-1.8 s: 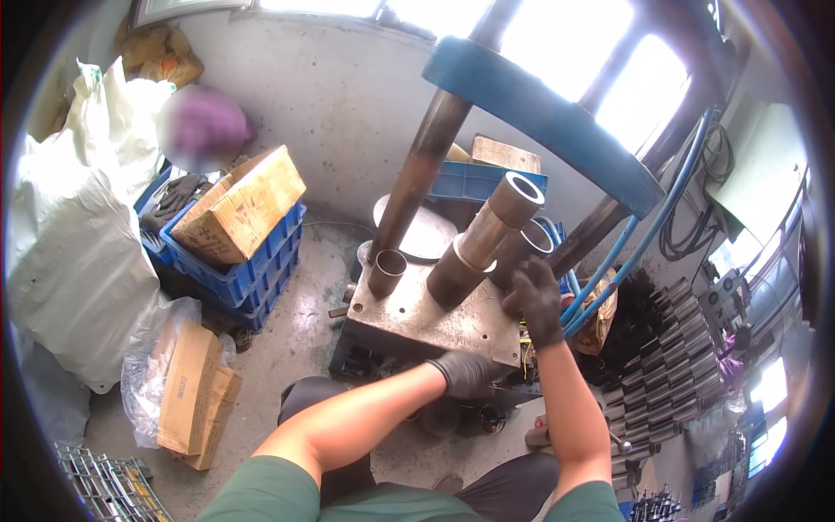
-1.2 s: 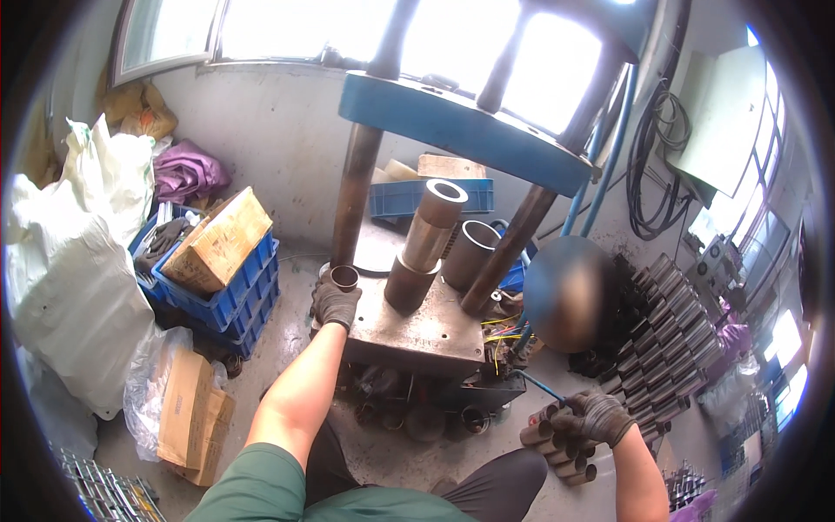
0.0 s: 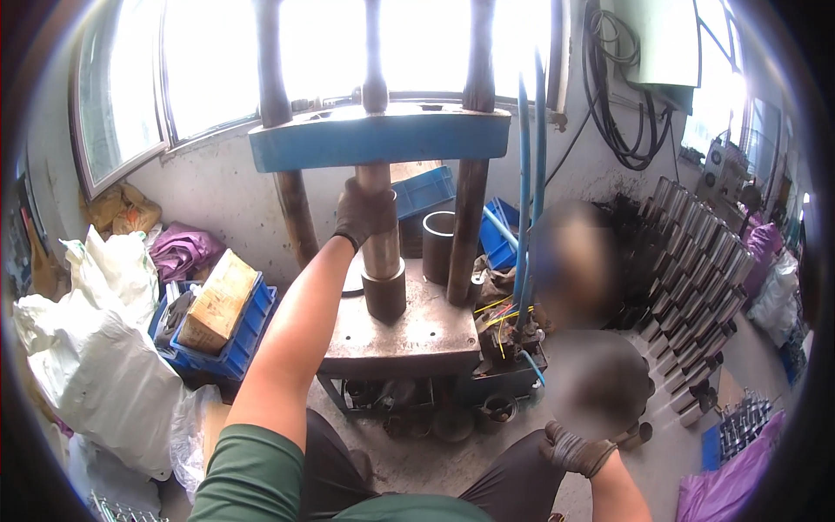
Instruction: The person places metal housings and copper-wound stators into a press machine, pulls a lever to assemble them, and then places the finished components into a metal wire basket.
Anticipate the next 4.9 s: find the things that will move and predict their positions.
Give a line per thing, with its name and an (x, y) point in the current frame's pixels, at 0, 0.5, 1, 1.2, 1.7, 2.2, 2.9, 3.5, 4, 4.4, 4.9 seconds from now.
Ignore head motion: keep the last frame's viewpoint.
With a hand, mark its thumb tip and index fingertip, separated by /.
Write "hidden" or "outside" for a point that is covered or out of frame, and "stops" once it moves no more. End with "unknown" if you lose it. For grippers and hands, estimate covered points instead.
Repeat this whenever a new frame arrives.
short thin-walled steel tube: (373, 183) (367, 189) (371, 195) (371, 197) (370, 204) (370, 210) (356, 213) (376, 215) (332, 309) (328, 307) (326, 305)
blue lever with ball knob: (540, 376) (534, 375) (537, 374) (537, 375) (538, 376) (537, 375) hidden hidden hidden (534, 367) (525, 362)
left hand: (388, 193)/(363, 187) (386, 194)/(357, 183) (384, 199)/(374, 201) (387, 202)/(377, 205) (389, 210)/(370, 202) (390, 218)/(361, 205) (370, 219)/(356, 203) (372, 222)/(358, 199) (344, 315)/(333, 293) (341, 309)/(324, 293) (345, 302)/(325, 285)
right hand: (541, 443)/(554, 439) (541, 444)/(555, 442) (544, 440)/(555, 438) (547, 436)/(557, 436) (543, 438)/(557, 436) (542, 437)/(558, 436) (553, 278)/(559, 279) (553, 224)/(574, 239) (562, 269)/(570, 265) (566, 387)/(572, 376) (442, 334)/(446, 315)

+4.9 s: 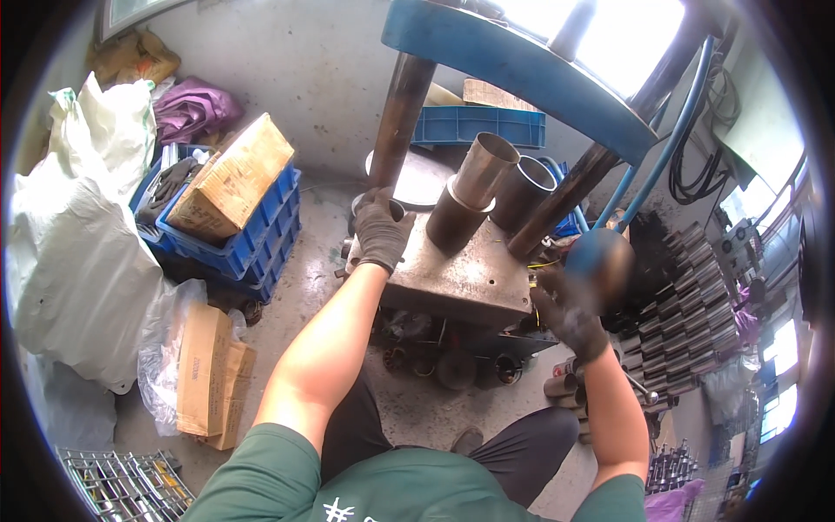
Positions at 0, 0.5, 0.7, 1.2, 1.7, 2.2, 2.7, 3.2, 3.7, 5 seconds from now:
shiny steel motor housing: (484, 171) (487, 172) (481, 172) (505, 200) (525, 294) (525, 306) (496, 300) (473, 293) (472, 287) (516, 334)
left hand: (409, 217)/(392, 190) (481, 251)/(482, 224) (475, 252)/(474, 225) (495, 250)/(479, 222) (515, 311)/(504, 277) (517, 324)/(511, 279) (486, 276)/(499, 290) (455, 257)/(485, 274) (448, 251)/(484, 275) (484, 349)/(511, 299)
right hand: (534, 297)/(541, 277) (488, 177)/(506, 130) (483, 151)/(514, 128) (545, 200)/(522, 193) (536, 326)/(513, 293) (530, 332)/(517, 297) (491, 340)/(528, 311) (510, 341)/(535, 315) (528, 330)/(531, 313) (514, 342)/(509, 322)

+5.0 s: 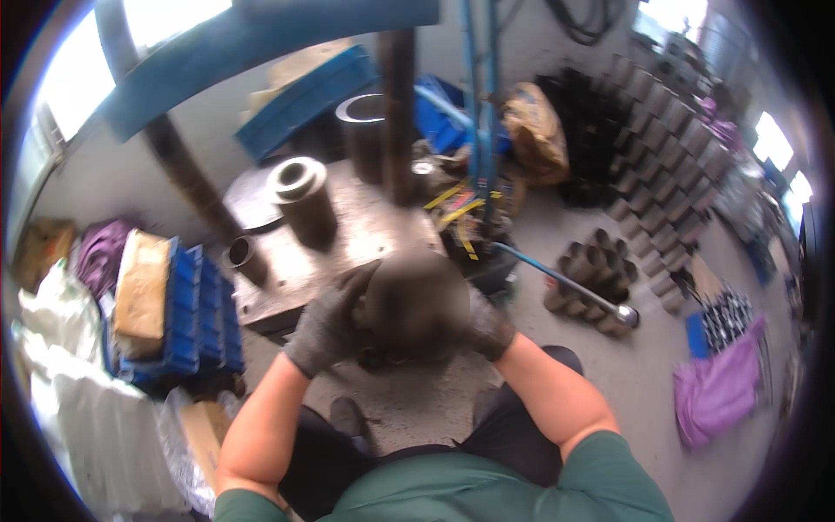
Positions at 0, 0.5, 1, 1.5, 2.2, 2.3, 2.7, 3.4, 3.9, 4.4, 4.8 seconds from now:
thick-walled steel pressing sleeve: (296, 177) (296, 177) (296, 177) (296, 177) (296, 177) (296, 177) (306, 160) (324, 205) (338, 239) (344, 248) (339, 265)
shiny steel motor housing: (415, 298) (520, 309) (561, 312) (587, 282) hidden hidden hidden hidden hidden hidden hidden
wide dark steel die cylinder: (309, 214) (309, 214) (309, 214) (309, 214) (309, 214) (309, 214) (316, 210) (334, 226) (383, 238) (387, 249) (386, 249)
left hand: (385, 334)/(377, 268) (343, 308)/(337, 277) (367, 303)/(355, 259) (354, 298)/(340, 256) (365, 285)/(353, 270) (360, 282)/(353, 272) (317, 254)/(312, 247) (305, 237)/(293, 220) (330, 235)/(328, 208) (339, 257)/(338, 219) (318, 241)/(339, 241)
right hand: (418, 308)/(406, 286) (524, 310)/(523, 310) (596, 323)/(593, 324) (587, 282)/(581, 285) (453, 308)/(445, 289) (401, 284)/(389, 258) (285, 198)/(282, 163) (347, 260)/(324, 220) (404, 265)/(398, 208) (414, 259)/(411, 195) (403, 258)/(399, 214)

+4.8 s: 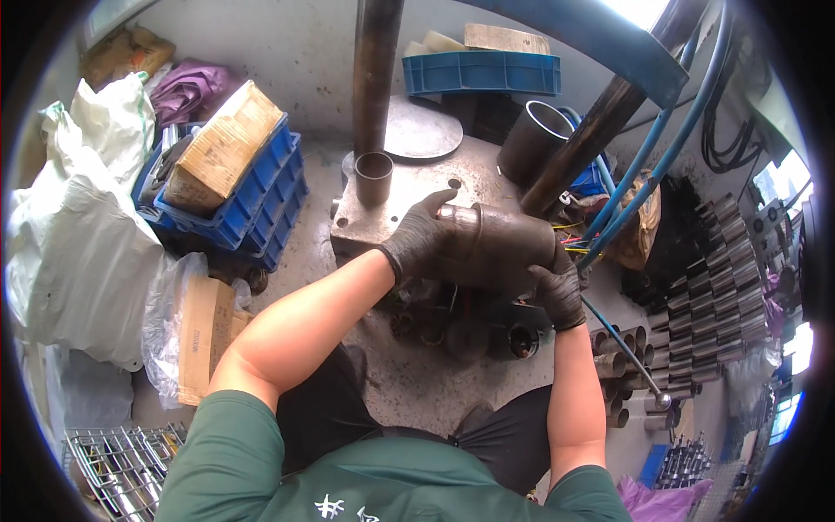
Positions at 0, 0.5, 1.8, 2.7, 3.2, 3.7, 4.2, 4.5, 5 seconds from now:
thick-walled steel pressing sleeve: (455, 235) (411, 231) (512, 253) (544, 222) stops
wide dark steel die cylinder: (510, 249) (509, 241) (485, 165) stops
copper-wound stator: hidden hidden (437, 237) (474, 270) (475, 319) (483, 304) (588, 393) (531, 478) (517, 473)
left hand: (455, 204)/(466, 214) (381, 205)/(391, 184) (453, 215)/(451, 198) (479, 252)/(494, 229) (489, 307)/(516, 274) (456, 207)/(463, 188) (466, 269)/(481, 257) (478, 290)/(494, 285) (457, 346)/(470, 339)
right hand: (530, 267)/(541, 228) (527, 255)/(528, 235) (541, 260)/(530, 253) (529, 270)/(530, 254) (514, 296)/(471, 313) (498, 328)/(499, 307) (591, 406)/(601, 404) (534, 481)/(529, 484) (452, 494)/(452, 496)

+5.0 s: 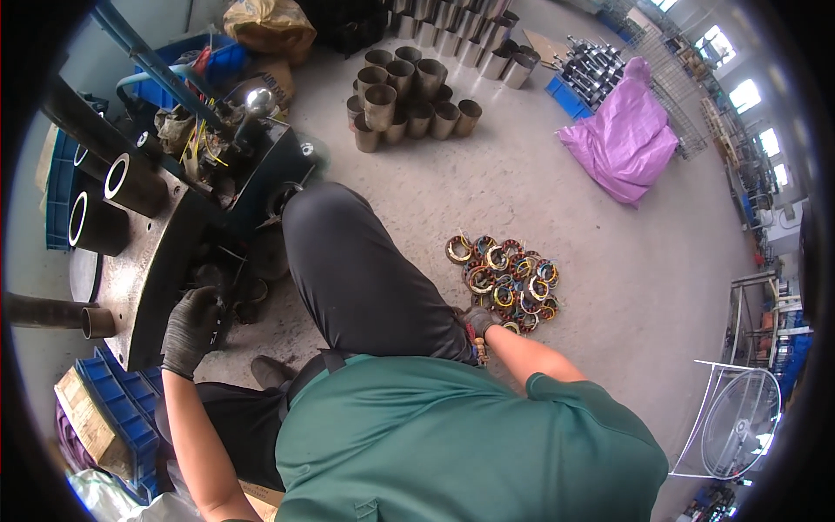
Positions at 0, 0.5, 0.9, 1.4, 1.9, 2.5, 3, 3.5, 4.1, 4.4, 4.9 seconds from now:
steel motor housing with wired stator: hidden hidden hidden hidden outside outside outside outside outside hidden (82, 368)
left hand: (214, 309)/(214, 291) (222, 314)/(219, 299) (223, 326)/(222, 315) (229, 326)/(226, 315) (209, 309)/(204, 305) outside outside outside unknown
right hand: (457, 318)/(464, 317) (440, 296)/(437, 284) (430, 291)/(432, 290) (404, 202)/(405, 196) (272, 201)/(265, 206) (233, 301)/(228, 295) (234, 293)/(231, 289) (235, 285)/(234, 283) (238, 267)/(237, 268) (222, 271)/(216, 269) (162, 316)/(151, 305)

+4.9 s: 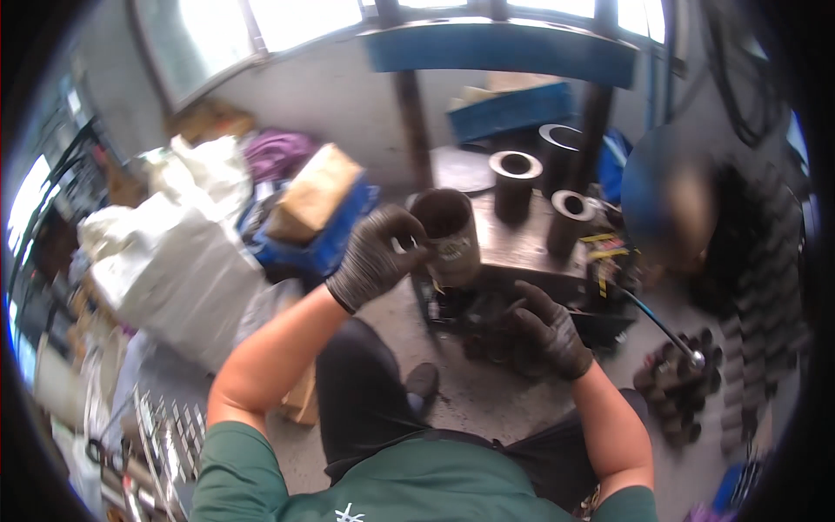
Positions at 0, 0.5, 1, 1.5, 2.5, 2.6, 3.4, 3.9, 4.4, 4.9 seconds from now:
steel motor housing with wired stator: (446, 236) (567, 303) (564, 294) (548, 294) (546, 295) (550, 301) (558, 324) (559, 323) (566, 330) (573, 335)
left hand: (424, 255)/(415, 241) (543, 323)/(549, 307) (540, 302)/(547, 281) (524, 267)/(538, 284) (554, 319)/(532, 247) (555, 331)/(536, 251) (533, 306)/(545, 275) (534, 308)/(541, 280) (537, 319)/(542, 304) (535, 320)/(538, 303)
right hand: (516, 318)/(511, 296) (595, 300)/(574, 291) (579, 310)/(580, 293) (565, 317)/(571, 289) (575, 305)/(553, 295) (573, 304)/(549, 291) (588, 311)/(564, 298) (588, 306)/(568, 297) (580, 316)/(566, 307) (582, 318)/(568, 310)

